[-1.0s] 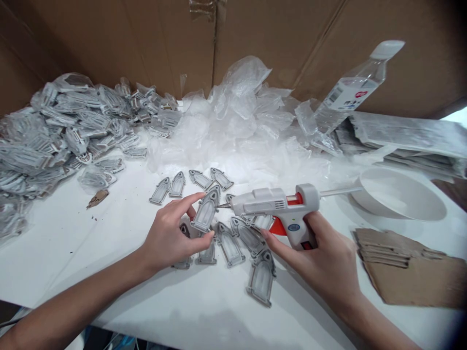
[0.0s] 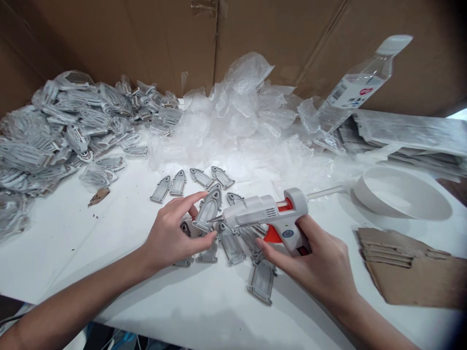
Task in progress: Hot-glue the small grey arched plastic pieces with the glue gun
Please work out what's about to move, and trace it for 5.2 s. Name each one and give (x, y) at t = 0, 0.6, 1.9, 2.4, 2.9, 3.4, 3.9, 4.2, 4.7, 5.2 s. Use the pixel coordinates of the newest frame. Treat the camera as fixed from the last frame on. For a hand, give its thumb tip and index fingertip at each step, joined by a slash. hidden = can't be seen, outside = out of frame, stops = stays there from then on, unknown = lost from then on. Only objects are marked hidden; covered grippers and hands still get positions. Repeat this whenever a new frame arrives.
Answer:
white hot glue gun with red trigger: (271, 212) (267, 213) (268, 213) (267, 213) (272, 213) (279, 208) (283, 204) stops
grey arched plastic piece: (208, 210) (208, 210) (208, 209) (209, 209) (210, 210) (206, 207) (191, 197) stops
left hand: (210, 224)/(206, 193) (211, 224)/(208, 194) (209, 219)/(212, 195) (209, 221)/(214, 195) (209, 221)/(213, 196) (209, 220)/(206, 191) (197, 209)/(190, 187) (199, 211)/(187, 191) (181, 180)/(173, 174) (178, 177)/(174, 171)
right hand: (263, 234)/(283, 229) (260, 234)/(286, 239) (259, 234)/(279, 230) (259, 235)/(277, 227) (261, 232)/(283, 229) (265, 229)/(295, 234) (269, 229)/(304, 239) (268, 227)/(304, 238) (270, 227)/(307, 239) (270, 228)/(302, 235)

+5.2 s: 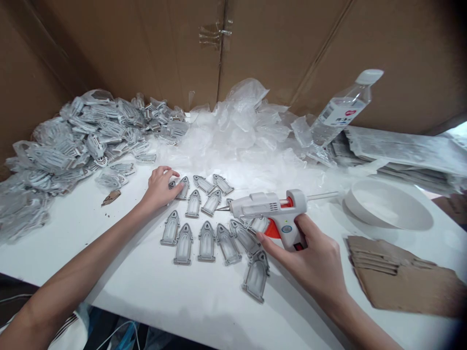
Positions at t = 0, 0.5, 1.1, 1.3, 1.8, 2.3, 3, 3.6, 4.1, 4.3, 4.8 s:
white hot glue gun with red trigger: (274, 207) (273, 208) (273, 208) (272, 208) (273, 212) (270, 216) (260, 222) stops
grey arched plastic piece: (182, 188) (182, 188) (182, 188) (181, 188) (191, 199) (201, 216) (199, 215) (198, 215) (198, 215) (197, 214) (195, 212)
left hand: (182, 183)/(179, 178) (184, 184)/(180, 176) (183, 197)/(185, 178) (182, 201)/(188, 177) (191, 213)/(193, 179) (202, 232)/(207, 197) (202, 230)/(204, 197) (202, 229)/(205, 196) (201, 229)/(205, 197) (200, 227)/(204, 196) (199, 226)/(202, 194)
right hand: (263, 231)/(291, 237) (262, 230)/(289, 236) (262, 231)/(291, 239) (262, 232)/(292, 238) (261, 235)/(293, 244) (262, 239)/(287, 246) (252, 240)/(277, 244) (251, 241)/(273, 243) (252, 241)/(274, 243) stops

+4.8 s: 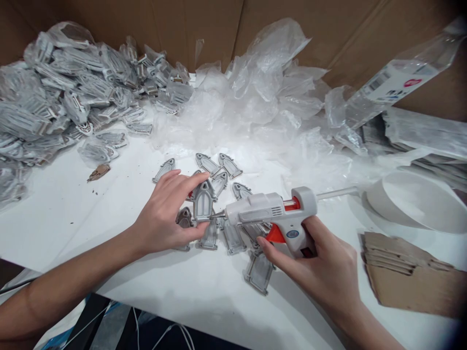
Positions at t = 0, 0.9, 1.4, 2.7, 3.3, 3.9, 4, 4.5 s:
white hot glue gun with red trigger: (277, 212) (277, 211) (288, 208) (284, 208) (285, 205) (292, 202) (293, 200) (294, 199)
grey arched plastic piece: (203, 201) (201, 198) (208, 211) (210, 217) (209, 217) (196, 186) (187, 174) (179, 177)
left hand: (203, 213)/(211, 177) (204, 210)/(207, 173) (210, 228)/(215, 184) (211, 237)/(218, 189) (211, 234)/(218, 190) (200, 202)/(200, 164) (194, 191)/(187, 152) (183, 189)/(184, 160)
right hand: (267, 233)/(293, 238) (266, 231)/(294, 236) (275, 229)/(308, 246) (269, 226)/(303, 240) (268, 226)/(304, 238) (271, 226)/(314, 243) (274, 226)/(315, 241) (275, 227)/(321, 244)

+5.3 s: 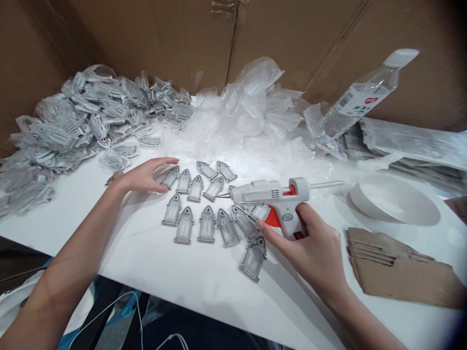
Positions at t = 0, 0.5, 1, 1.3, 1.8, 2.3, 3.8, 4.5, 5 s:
white hot glue gun with red trigger: (275, 195) (275, 196) (269, 203) (265, 203) (259, 205) (259, 205) (270, 200) stops
grey arched plastic piece: (170, 177) (178, 168) (208, 196) (204, 192) (200, 189) (199, 190) (199, 190) (201, 193) (202, 194)
left hand: (172, 187)/(178, 163) (182, 183)/(183, 152) (206, 214)/(215, 181) (205, 211)/(212, 178) (205, 209)/(213, 175) (205, 209)/(212, 176) (205, 207)/(202, 197) (209, 212)/(206, 200) (210, 215)/(206, 200)
right hand: (262, 219)/(298, 232) (261, 220)/(298, 231) (268, 227)/(284, 231) (254, 225)/(286, 233) (250, 227)/(277, 232) (251, 227)/(276, 232) (256, 222)/(288, 232) (257, 221)/(295, 234) (257, 222)/(295, 233)

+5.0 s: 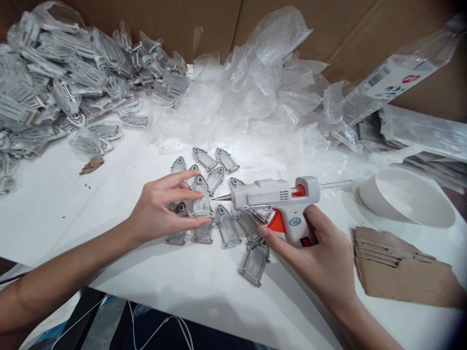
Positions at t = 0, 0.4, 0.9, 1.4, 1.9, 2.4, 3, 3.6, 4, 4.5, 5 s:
white hot glue gun with red trigger: (282, 196) (285, 195) (289, 195) (287, 195) (288, 195) (289, 195) (283, 198) (278, 197) (276, 198) stops
grey arched plastic piece: (201, 196) (198, 191) (194, 196) (195, 200) (196, 199) (196, 199) (204, 198) (208, 207) (208, 210) (208, 210) (207, 207)
left hand: (208, 214)/(204, 196) (209, 211)/(201, 171) (198, 193)/(198, 161) (201, 197)/(202, 170) (200, 198)/(207, 176) (193, 208)/(207, 176) (201, 219)/(209, 175) (204, 231)/(210, 175) (205, 232)/(213, 176) (206, 234)/(212, 176) (202, 226)/(214, 180)
right hand: (263, 223)/(309, 240) (265, 222)/(311, 241) (267, 221)/(320, 240) (265, 221)/(314, 239) (266, 222)/(317, 240) (266, 221)/(317, 240) (271, 224)/(306, 236) (261, 222)/(302, 238) (261, 222)/(299, 237) (264, 220)/(294, 231) (263, 222)/(295, 232)

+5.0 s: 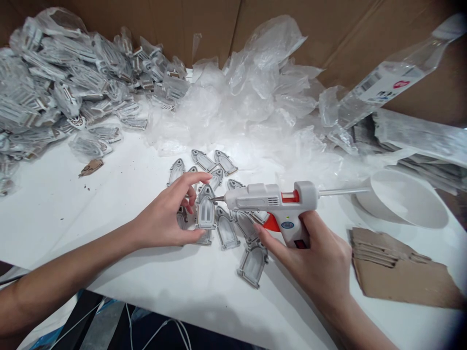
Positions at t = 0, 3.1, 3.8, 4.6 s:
white hot glue gun with red trigger: (274, 202) (300, 183) stops
grey arched plastic piece: (206, 208) (146, 195) stops
right hand: (261, 223)/(293, 233) (279, 211)/(306, 219) (282, 210)/(312, 220) (281, 213)/(310, 223)

